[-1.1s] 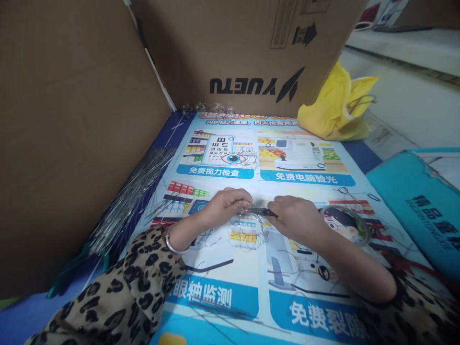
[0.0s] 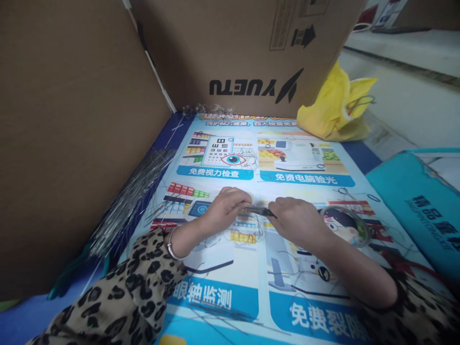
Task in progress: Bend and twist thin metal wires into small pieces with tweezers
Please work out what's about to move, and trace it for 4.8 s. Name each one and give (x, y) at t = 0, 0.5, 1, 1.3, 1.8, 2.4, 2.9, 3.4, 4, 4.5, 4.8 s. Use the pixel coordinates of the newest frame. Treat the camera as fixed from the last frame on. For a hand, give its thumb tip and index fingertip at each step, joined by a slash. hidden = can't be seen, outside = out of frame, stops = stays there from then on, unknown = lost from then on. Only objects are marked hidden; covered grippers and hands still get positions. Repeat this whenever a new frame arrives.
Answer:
yellow-handled needle-nose pliers: (267, 212) (268, 212) (268, 214) (268, 213) (270, 212) (269, 212) (269, 212) (271, 208) (294, 213) (275, 211) (274, 210)
right hand: (269, 214)/(276, 216) (268, 214)/(275, 216) (267, 215)/(275, 218) (267, 216)/(275, 218) (275, 213)/(278, 215) (274, 213)/(277, 215) (272, 214)/(277, 216) (273, 211)/(279, 212) (290, 217)/(300, 219) (264, 220)/(271, 218) (265, 219)/(269, 219)

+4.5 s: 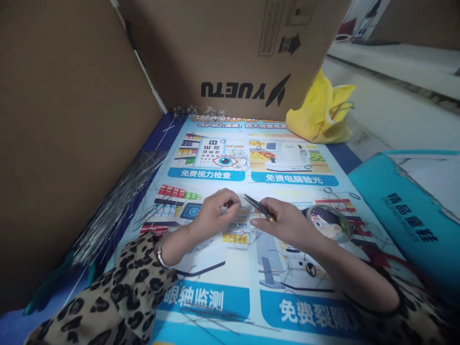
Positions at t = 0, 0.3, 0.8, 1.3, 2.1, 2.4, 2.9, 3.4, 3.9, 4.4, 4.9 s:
left hand: (237, 205)/(239, 207) (238, 206)/(240, 209) (238, 211)/(242, 209) (245, 211)/(244, 214) (245, 212)/(249, 214) (246, 213)/(250, 213) (247, 207)/(247, 210) (242, 202)/(244, 205) (238, 200)/(242, 202) (243, 208)/(242, 206) (246, 213)/(241, 205)
right hand: (255, 220)/(261, 218) (256, 219)/(259, 219) (258, 217)/(263, 221) (258, 219)/(259, 223) (258, 219)/(258, 223) (257, 219)/(257, 222) (256, 217)/(257, 219) (253, 217)/(257, 217) (259, 219)/(265, 221) (257, 218)/(269, 224) (258, 218)/(270, 224)

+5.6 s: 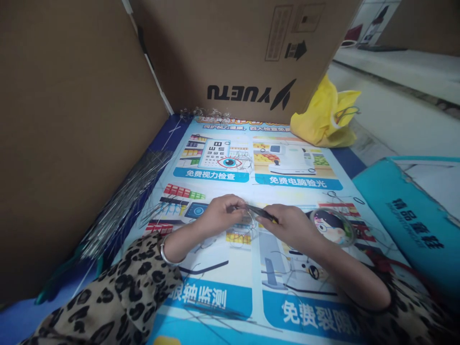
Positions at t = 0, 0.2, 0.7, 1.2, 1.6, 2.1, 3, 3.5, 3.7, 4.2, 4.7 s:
right hand: (260, 217)/(271, 224) (260, 217)/(271, 224) (262, 219)/(265, 219) (272, 212)/(273, 213) (274, 211)/(273, 212) (275, 211)/(272, 213) (276, 211)/(275, 214) (282, 214)/(278, 216) (282, 215)/(277, 215) (279, 212)/(277, 216) (282, 215)/(277, 216)

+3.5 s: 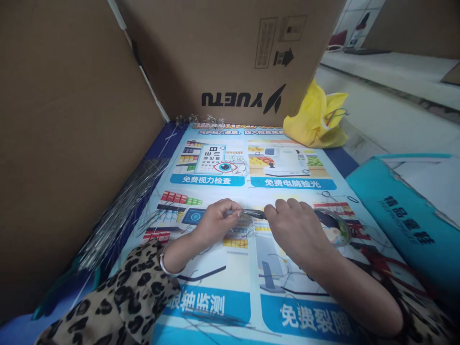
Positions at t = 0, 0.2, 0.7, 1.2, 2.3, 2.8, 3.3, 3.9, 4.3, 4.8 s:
right hand: (277, 216)/(273, 219) (277, 218)/(273, 218) (274, 215)/(272, 219) (277, 218)/(272, 219) (261, 232)/(272, 240) (262, 230)/(274, 238) (268, 224)/(275, 226) (281, 221)/(277, 225) (281, 221)/(275, 223) (273, 222)/(274, 225)

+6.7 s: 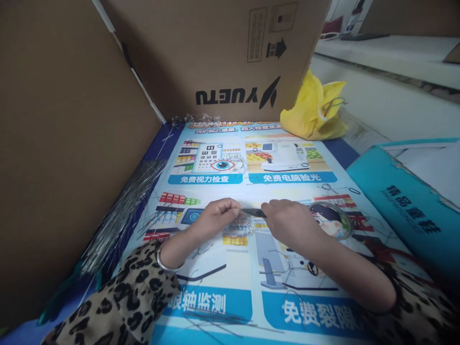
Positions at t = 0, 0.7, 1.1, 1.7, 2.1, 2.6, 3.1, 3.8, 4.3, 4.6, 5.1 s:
small bent silver wire piece: (239, 221) (241, 221) (241, 222) (240, 221) (239, 220) (240, 220) (241, 220) (240, 217) (236, 212) (231, 206) (234, 209)
left hand: (242, 211)/(242, 215) (243, 211)/(243, 214) (242, 212)/(244, 214) (239, 212)/(243, 212) (239, 211)/(243, 211) (239, 210)/(243, 210) (239, 211)/(243, 210) (239, 210)/(241, 200) (232, 199)/(235, 197) (227, 193)/(230, 190) (230, 197)/(233, 194)
right hand: (271, 213)/(270, 216) (267, 215)/(270, 217) (272, 213)/(273, 217) (276, 214)/(275, 218) (272, 215)/(271, 218) (267, 216)/(270, 218) (273, 213)/(273, 216) (264, 211)/(269, 212) stops

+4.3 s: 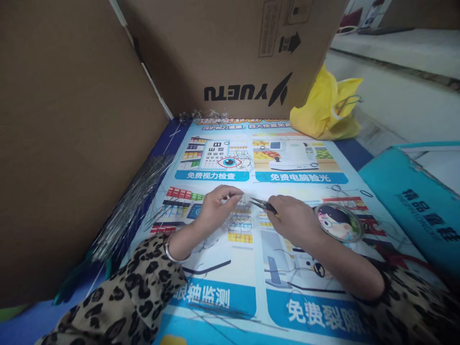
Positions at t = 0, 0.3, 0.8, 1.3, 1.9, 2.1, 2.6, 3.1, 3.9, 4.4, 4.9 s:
yellow-handled needle-nose pliers: (270, 206) (268, 208) (268, 205) (275, 203) (253, 195) (269, 191) (262, 201) (258, 208) (266, 196) (271, 193) (275, 193)
small bent silver wire piece: (242, 209) (238, 203) (241, 206) (241, 206) (236, 202) (235, 199) (242, 207) (247, 218) (239, 200) (237, 202) (235, 201)
left hand: (239, 196)/(242, 195) (234, 190)/(237, 187) (237, 194)/(240, 191) (237, 193)/(240, 190) (234, 190)/(238, 189) (232, 186)/(234, 185) (241, 197)/(242, 196) (245, 204)/(248, 204) (237, 188)/(236, 186) (232, 188)/(234, 186) (231, 186)/(233, 183)
right hand: (268, 209)/(272, 209) (270, 211)/(272, 210) (268, 209)/(274, 208) (282, 204)/(281, 205) (263, 194)/(262, 198) (264, 195)/(264, 197) (253, 196)/(245, 202) (250, 202)/(246, 218) (252, 191)/(249, 193) (257, 189)/(255, 191) (261, 187)/(263, 189)

